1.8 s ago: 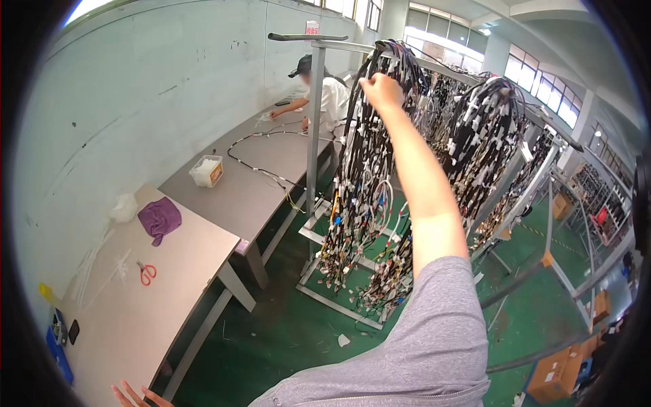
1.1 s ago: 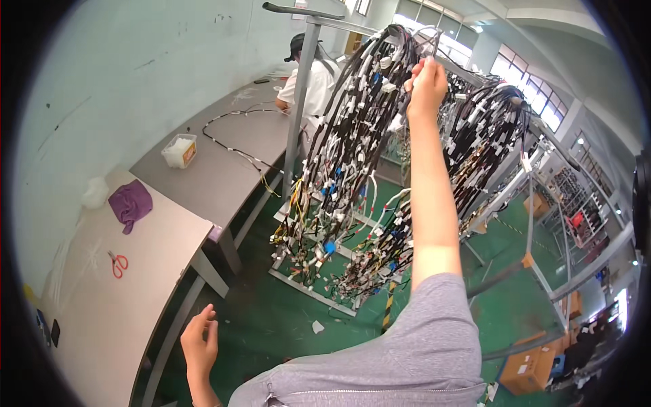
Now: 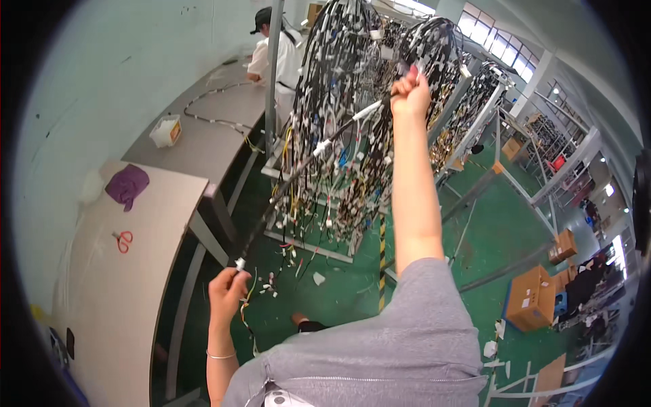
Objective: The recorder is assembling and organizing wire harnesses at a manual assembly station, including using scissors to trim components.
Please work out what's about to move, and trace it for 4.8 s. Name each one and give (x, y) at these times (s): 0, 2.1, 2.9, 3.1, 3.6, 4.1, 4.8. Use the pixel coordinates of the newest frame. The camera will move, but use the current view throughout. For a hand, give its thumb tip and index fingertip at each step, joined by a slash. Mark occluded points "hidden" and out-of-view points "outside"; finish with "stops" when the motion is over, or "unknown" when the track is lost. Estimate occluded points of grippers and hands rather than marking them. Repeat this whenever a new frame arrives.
black branched wire harness: (356, 117) (129, 314) (153, 360) (120, 373) (108, 385) (95, 341) (103, 332)
right hand: (422, 71)/(413, 67) (116, 268)/(121, 266) (126, 273)/(133, 280) (119, 268)/(128, 273) (119, 262)/(127, 269) (100, 338)/(110, 348) (169, 237)/(172, 236)

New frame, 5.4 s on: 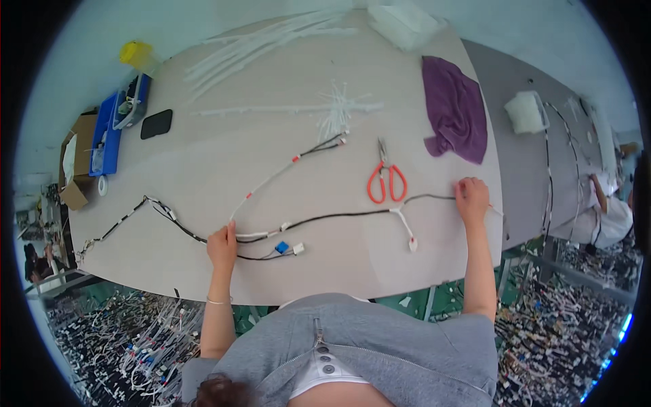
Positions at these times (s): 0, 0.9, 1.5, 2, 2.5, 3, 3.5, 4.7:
black branched wire harness: (232, 237) (233, 237) (228, 224) (220, 229) (219, 235) (234, 226) (238, 228) (242, 232)
long translucent plastic strip with clips: (285, 109) (437, 242) (365, 236) (356, 250) (364, 225) (358, 238) (353, 222) (379, 222)
left hand: (231, 221)/(229, 237) (260, 239)/(261, 233) (260, 229)/(262, 223) (257, 227)/(259, 220) (257, 227)/(258, 220) (313, 234)/(318, 213) (328, 234)/(334, 226) (370, 227)/(375, 215)
right hand: (453, 180)/(458, 183) (383, 289)/(384, 280) (383, 230)/(378, 235) (398, 242)/(387, 240) (341, 222)/(334, 224) (413, 235)/(422, 234) (409, 224)/(413, 223) (406, 238)/(399, 235)

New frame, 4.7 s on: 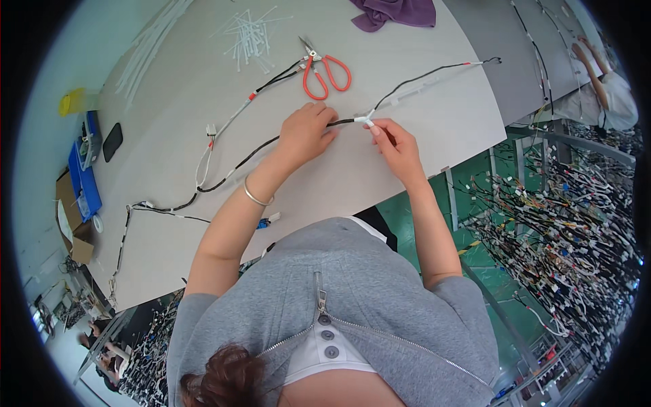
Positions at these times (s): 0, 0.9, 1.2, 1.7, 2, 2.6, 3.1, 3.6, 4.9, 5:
black branched wire harness: (198, 190) (198, 196) (198, 197) (200, 201) (201, 204) (203, 214) (197, 215) (193, 214) stops
long translucent plastic strip with clips: (341, 124) (358, 114) (357, 111) (352, 104) (348, 106) (354, 115) (353, 107) (351, 117) (351, 125) (348, 127)
left hand: (333, 134)/(332, 118) (348, 117)/(345, 119) (347, 116)/(343, 113) (342, 112)/(340, 106) (340, 113)/(339, 108) (345, 117)/(349, 120) (341, 114)/(342, 113) (338, 126)/(339, 122) (263, 170)/(271, 161) (260, 182)/(268, 171)
right hand: (374, 128)/(367, 129) (367, 121)/(369, 118) (364, 119)/(367, 117) (357, 117)/(358, 118) (358, 112)/(359, 109) (440, 86)/(414, 76) (467, 63)/(445, 56) (449, 56)/(433, 69) (332, 132)/(329, 133) (331, 134)/(327, 134)

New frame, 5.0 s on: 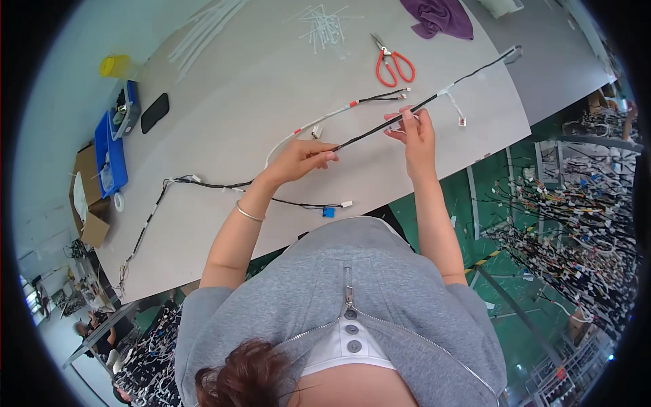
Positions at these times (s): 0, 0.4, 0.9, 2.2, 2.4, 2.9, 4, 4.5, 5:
black branched wire harness: (252, 183) (247, 190) (260, 175) (256, 174) (255, 179) (258, 174) (253, 176) (258, 161) (268, 159)
long translucent plastic strip with clips: (419, 108) (411, 121) (407, 124) (387, 139) (381, 132) (392, 139) (391, 136) (407, 122) (413, 123)
small white zip tie: hidden hidden hidden hidden hidden hidden (345, 38) (428, 133) (423, 120)
left hand: (332, 153)/(336, 147) (331, 158)/(327, 172) (336, 155)/(338, 165) (384, 150)/(380, 139) (376, 140)/(371, 134) (378, 145)/(375, 152) (388, 141)/(380, 136) (411, 123)/(405, 120) (419, 123)/(419, 125)
right hand: (407, 111)/(401, 113) (402, 123)/(394, 122) (398, 126)/(390, 124) (352, 58)/(353, 56) (371, 82)/(375, 88) (405, 129)/(397, 129) (345, 37)/(356, 40) (434, 138)/(433, 134) (429, 130)/(430, 129)

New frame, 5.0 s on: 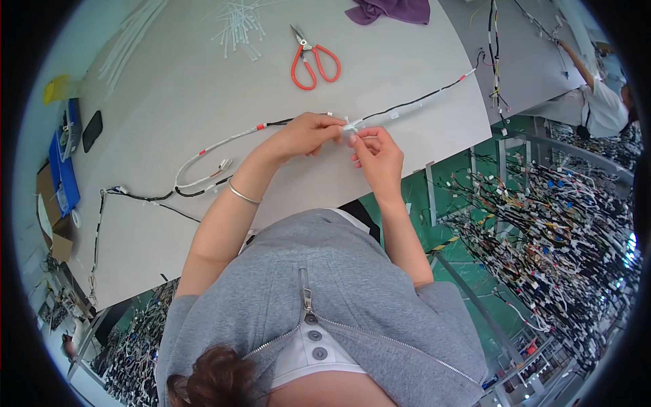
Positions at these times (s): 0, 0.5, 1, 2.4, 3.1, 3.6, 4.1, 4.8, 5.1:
long translucent plastic strip with clips: (336, 130) (335, 127) (333, 125) (331, 134) (326, 132) (328, 129) (324, 136) (235, 175) (235, 175)
small white zip tie: hidden hidden hidden hidden hidden hidden hidden (251, 155) (247, 205)
left hand: (341, 132)/(346, 130) (345, 129)/(348, 123) (344, 126)/(346, 120) (342, 137)/(345, 124) (340, 130)/(342, 120) (347, 127)/(342, 124) (352, 133)/(345, 126) (230, 181)/(222, 162) (249, 216)/(254, 215)
right hand: (355, 138)/(357, 136) (359, 135)/(350, 122) (359, 122)/(362, 99) (351, 110)/(353, 110) (348, 112)/(349, 111) (349, 111)/(349, 109) (355, 109)/(354, 103) (245, 149)/(249, 146) (250, 213)/(252, 194)

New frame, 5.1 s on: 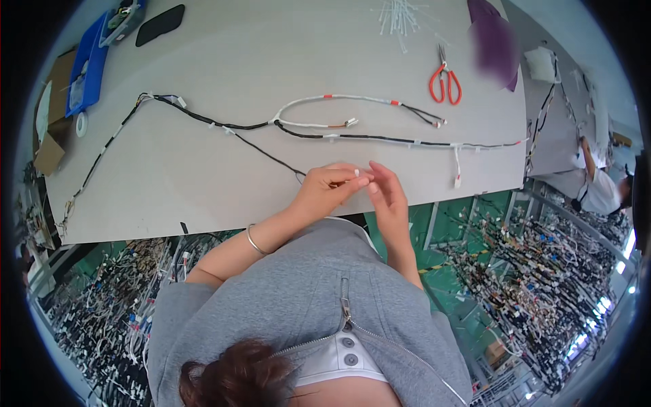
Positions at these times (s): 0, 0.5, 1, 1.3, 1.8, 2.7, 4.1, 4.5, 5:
black branched wire harness: (276, 122) (273, 124) (264, 148) (261, 149) (254, 149) (259, 152) (261, 146) (264, 144) (255, 150)
small white zip tie: (362, 175) (364, 161) (365, 155) (367, 154) (322, 161) (321, 160) (328, 152) stops
left hand: (361, 187)/(363, 187) (318, 141)/(323, 130) (323, 157)/(320, 158) (317, 160)/(321, 160) (311, 156)/(317, 152) (314, 159)/(318, 154) (315, 165)/(320, 157) (318, 166)/(320, 156) (313, 154)/(318, 144)
right hand: (369, 184)/(370, 166) (356, 168)/(352, 169) (355, 149)/(341, 150) (361, 161)/(349, 159) (321, 167)/(313, 166) (323, 173)/(327, 163) (329, 144)/(333, 141) stops

